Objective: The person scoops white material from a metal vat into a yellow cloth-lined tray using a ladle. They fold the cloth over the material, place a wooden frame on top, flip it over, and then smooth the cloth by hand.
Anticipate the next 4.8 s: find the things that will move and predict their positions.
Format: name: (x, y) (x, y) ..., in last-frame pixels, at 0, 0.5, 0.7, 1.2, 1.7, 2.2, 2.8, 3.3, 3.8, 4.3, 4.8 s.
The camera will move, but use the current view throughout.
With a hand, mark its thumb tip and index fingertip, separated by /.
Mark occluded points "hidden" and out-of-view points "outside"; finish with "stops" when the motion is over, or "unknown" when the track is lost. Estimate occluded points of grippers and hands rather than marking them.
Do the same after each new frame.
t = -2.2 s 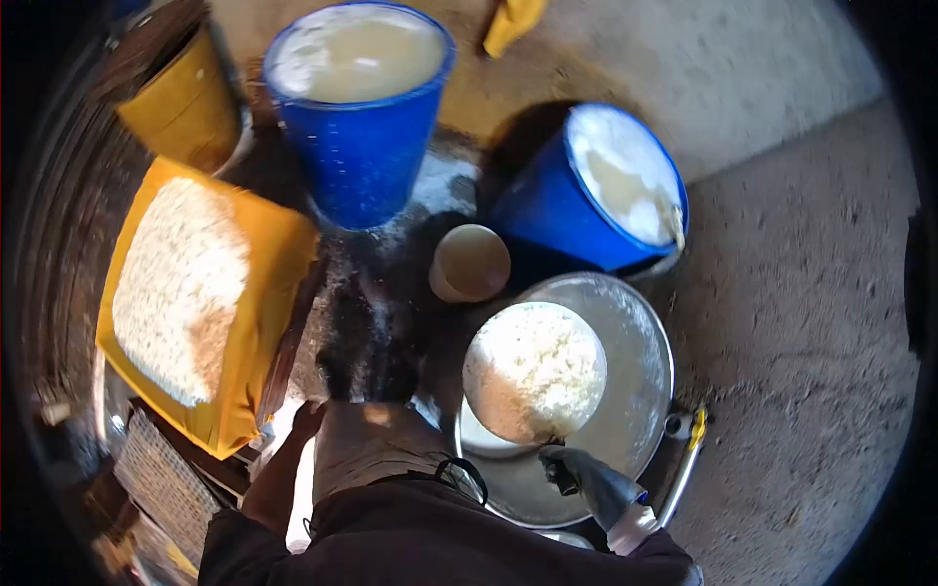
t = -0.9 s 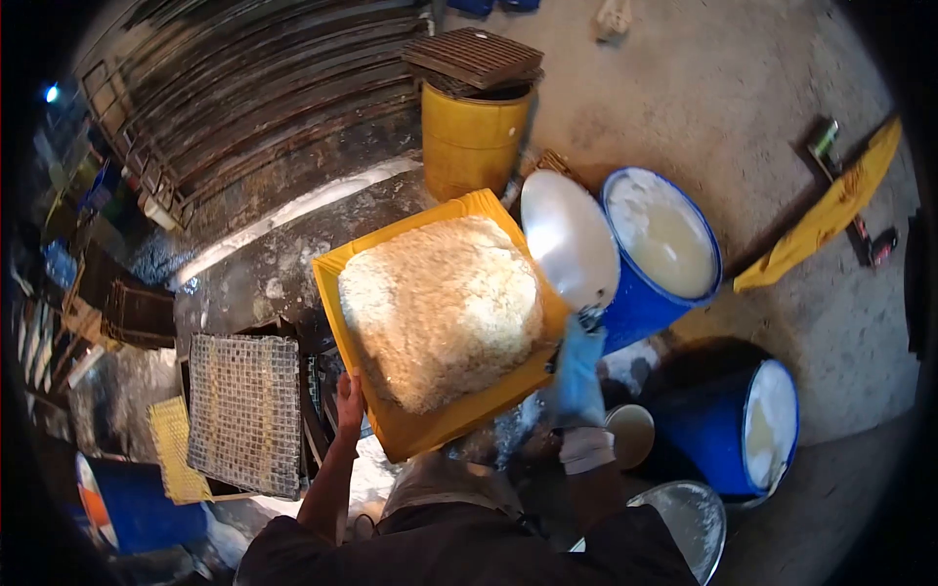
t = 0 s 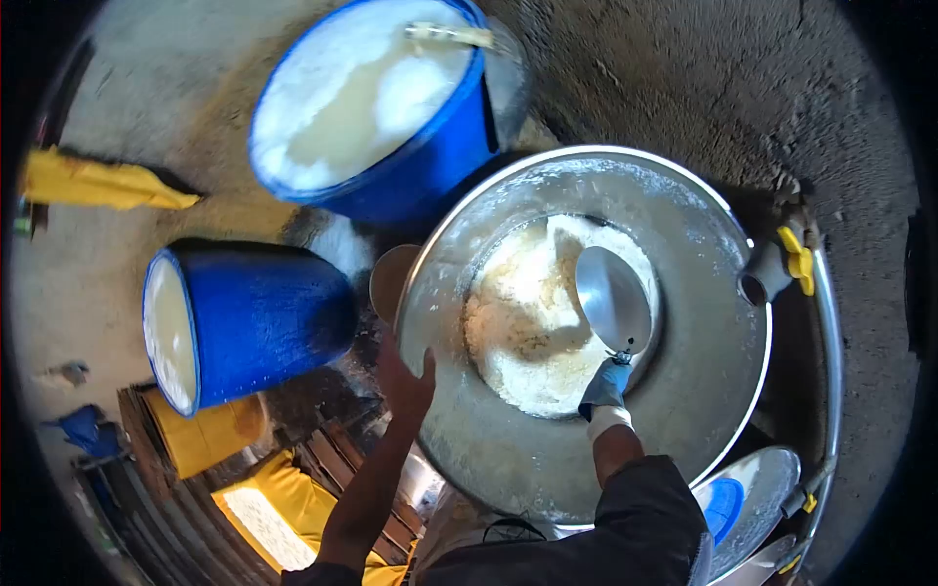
large metal ladle: (613, 299) (518, 329) (513, 339) (522, 390) (359, 528) outside (189, 493) (581, 322) (604, 273) (524, 291) (502, 404)
left hand: (426, 353)/(386, 331) (423, 355)/(386, 332) (428, 352)/(388, 327) (399, 414)/(376, 392) (427, 558)/(441, 558) outside/(346, 583) outside (333, 442)/(311, 423) (429, 339)/(392, 315) (429, 344)/(387, 319) (385, 412)/(356, 390)
right hand: (611, 354)/(608, 359) (543, 362)/(547, 369) (545, 378)/(549, 385) (570, 460)/(576, 468) (428, 568)/(436, 578) outside (238, 510)/(237, 507) (558, 392)/(556, 399) (588, 316)/(583, 316) (539, 343)/(544, 348) (541, 476)/(544, 482)

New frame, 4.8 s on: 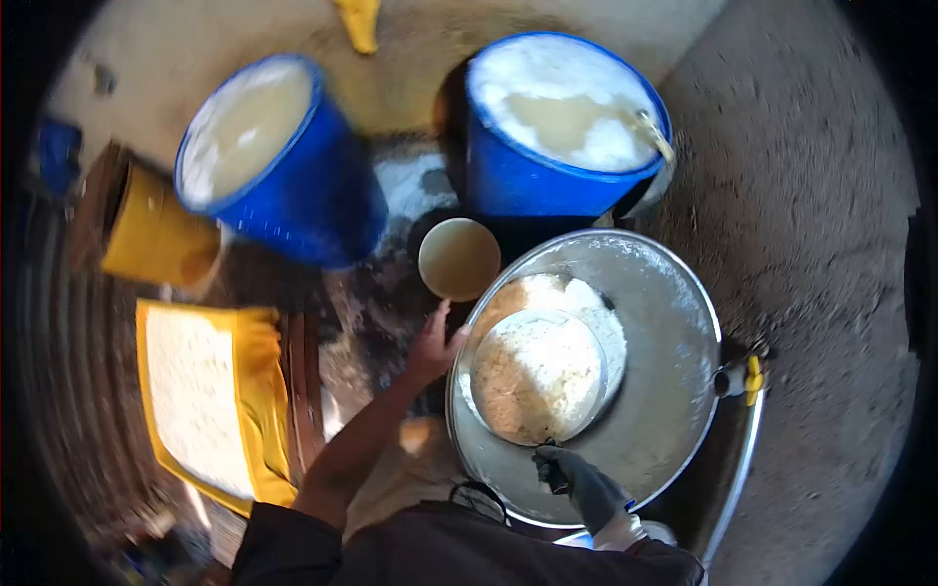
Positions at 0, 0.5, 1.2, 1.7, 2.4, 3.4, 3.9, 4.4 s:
large metal ladle: (538, 377) (394, 422) (145, 459) (143, 268) (617, 417) (583, 327) (452, 419) (192, 439)
left hand: (462, 330)/(442, 299) (253, 462)/(276, 440) (256, 455)/(263, 438) (274, 453)/(284, 433) (519, 317)/(510, 279) (522, 314)/(512, 270) (336, 396)/(340, 382) (250, 451)/(266, 431)
right hand: (537, 447)/(536, 453) (438, 506)/(436, 509) (177, 488)/(179, 487) (200, 341)/(203, 331) (579, 417)/(574, 415) (559, 373)/(564, 383) (471, 482)/(476, 497) (248, 495)/(254, 507)

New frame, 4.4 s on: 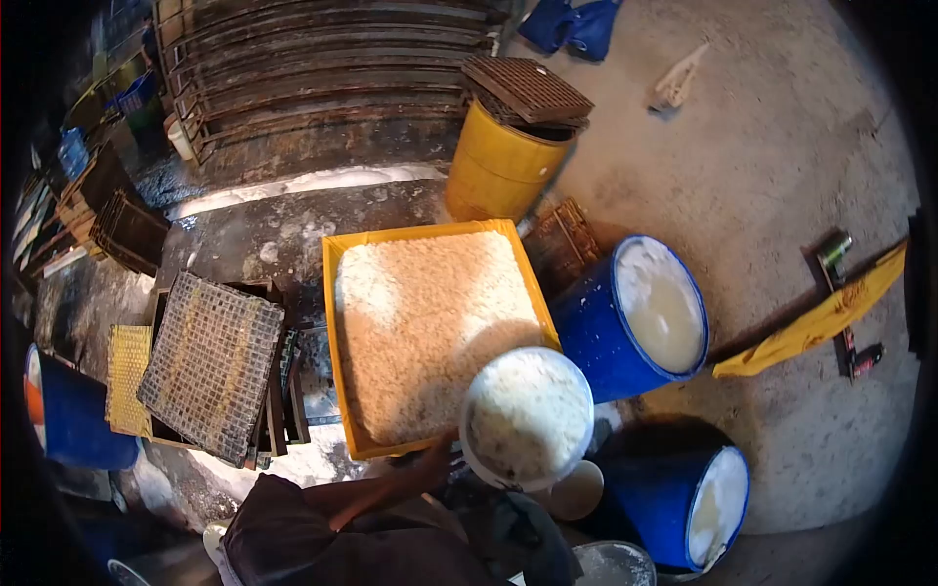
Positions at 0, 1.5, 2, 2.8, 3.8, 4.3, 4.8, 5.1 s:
large metal ladle: (526, 419) outside outside (601, 565) (474, 339) (613, 336) outside outside
left hand: (451, 426)/(463, 428) (608, 549)/(628, 534) (600, 539)/(625, 528) (600, 521)/(605, 499) (460, 434)/(469, 430) (464, 444)/(465, 434) (574, 513)/(568, 501) (598, 552)/(622, 536)
right hand: (521, 503)/(519, 515) outside (498, 578)/(494, 578) outside (500, 429)/(481, 422) (600, 408)/(606, 408) outside outside

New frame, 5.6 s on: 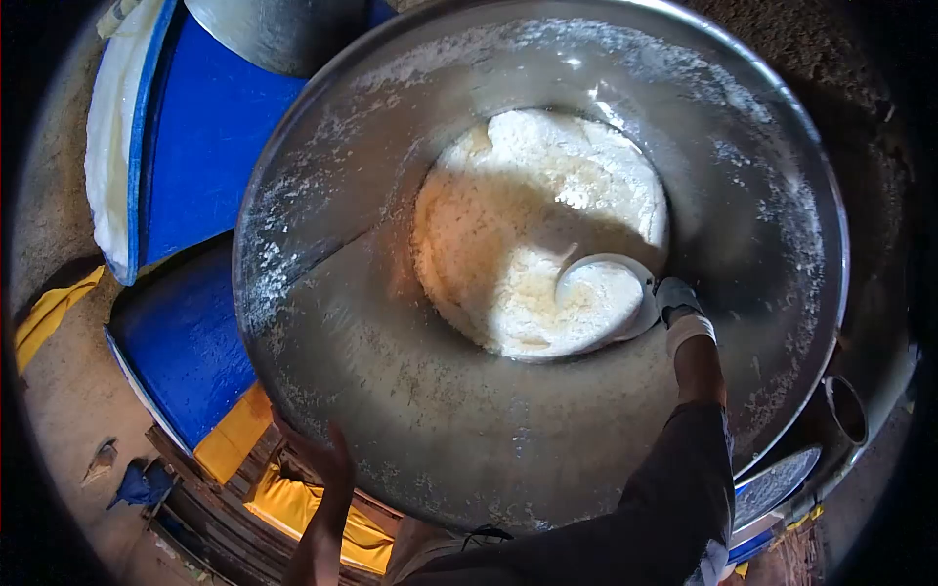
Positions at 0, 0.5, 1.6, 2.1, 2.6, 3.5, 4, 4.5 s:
large metal ladle: (607, 297) (490, 404) (299, 584) (243, 544) (323, 468) (505, 303) (448, 401) (336, 572)
left hand: (331, 421)/(274, 408) (324, 437)/(264, 422) (349, 553)/(343, 534) (352, 546)/(347, 528) (320, 529)/(330, 506) (323, 413)/(271, 403) (299, 451)/(258, 422) (338, 548)/(345, 521)
right hand: (660, 280)/(665, 289) (562, 439)/(569, 447) outside (274, 552)/(271, 546) (397, 504)/(409, 493) (547, 344)/(551, 352) (534, 475)/(541, 484) outside

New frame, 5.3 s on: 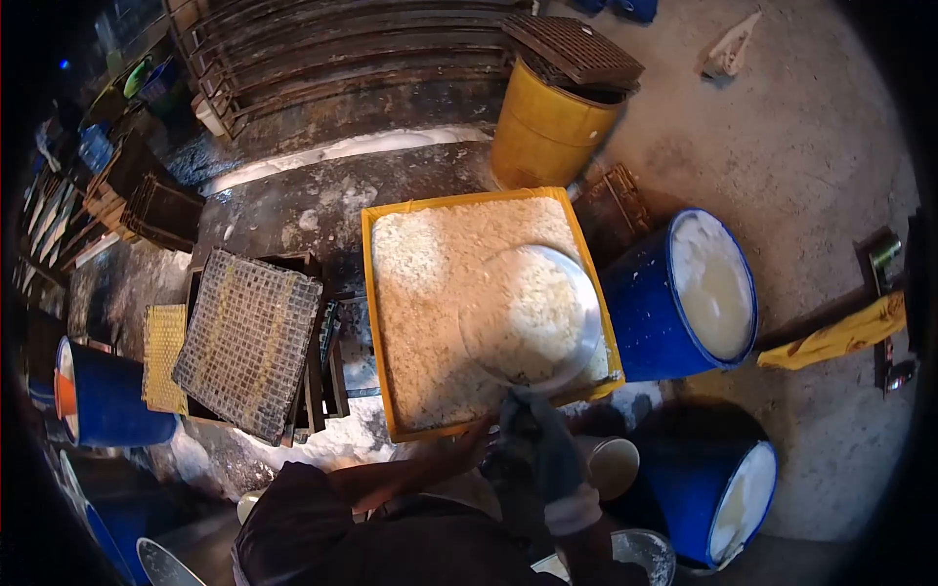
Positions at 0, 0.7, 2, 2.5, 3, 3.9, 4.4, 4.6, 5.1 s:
large metal ladle: (529, 319) (663, 562) (553, 539) (568, 527) (592, 568) (537, 365) (583, 303) (656, 296) outside
left hand: (488, 413)/(501, 411) (579, 483)/(572, 478) (625, 526)/(648, 513) (624, 535)/(650, 518) (627, 520)/(636, 497) (485, 411)/(500, 408) (488, 414)/(503, 409) (486, 410)/(501, 412) (605, 491)/(596, 486)
right hand: (536, 407)/(525, 396) (617, 561)/(614, 559) (528, 548)/(522, 548) (543, 548)/(538, 550) outside (529, 482)/(523, 462) (575, 388)/(564, 377) (638, 376)/(639, 372) (594, 573)/(591, 573)

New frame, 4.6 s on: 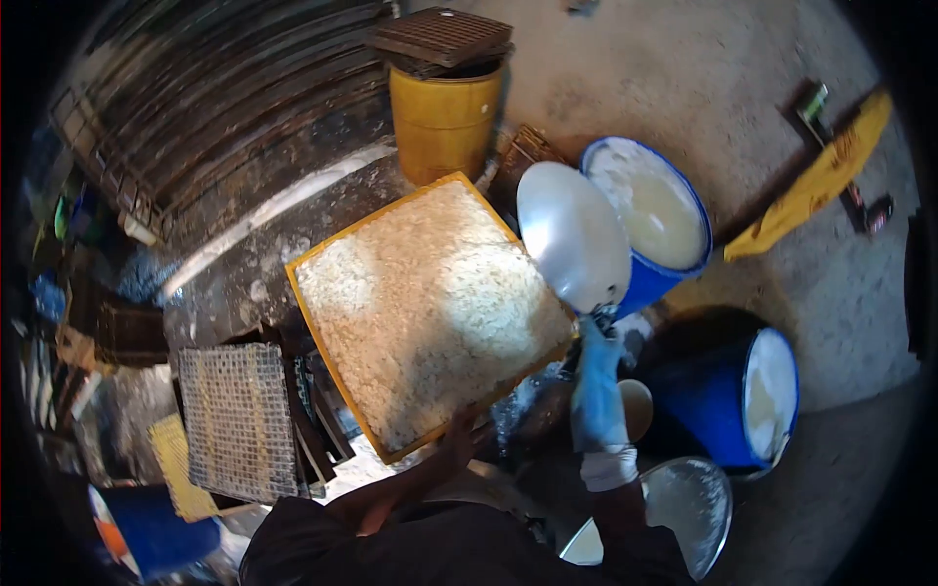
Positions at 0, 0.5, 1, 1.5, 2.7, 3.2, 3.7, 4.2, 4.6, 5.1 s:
large metal ladle: (573, 237) (692, 518) (612, 545) (633, 491) (618, 437) (433, 305) (384, 291) (424, 243) (660, 315) (653, 454)
left hand: (459, 405)/(477, 402) (613, 440)/(604, 438) (670, 465)/(685, 446) (661, 461)/(679, 441) (363, 432)/(366, 435) (337, 395)/(349, 375) (342, 392)/(347, 373) (357, 408)/(358, 404) (412, 450)/(402, 441) (398, 476)/(390, 479)
right hand: (585, 321)/(587, 317) (645, 518)/(642, 520) (597, 527)/(590, 532) (611, 494)/(610, 496) (614, 509)/(605, 513) (479, 390)/(463, 389) (418, 361)/(400, 369) (431, 388)/(411, 386) (616, 397)/(601, 404) (675, 469)/(684, 466)

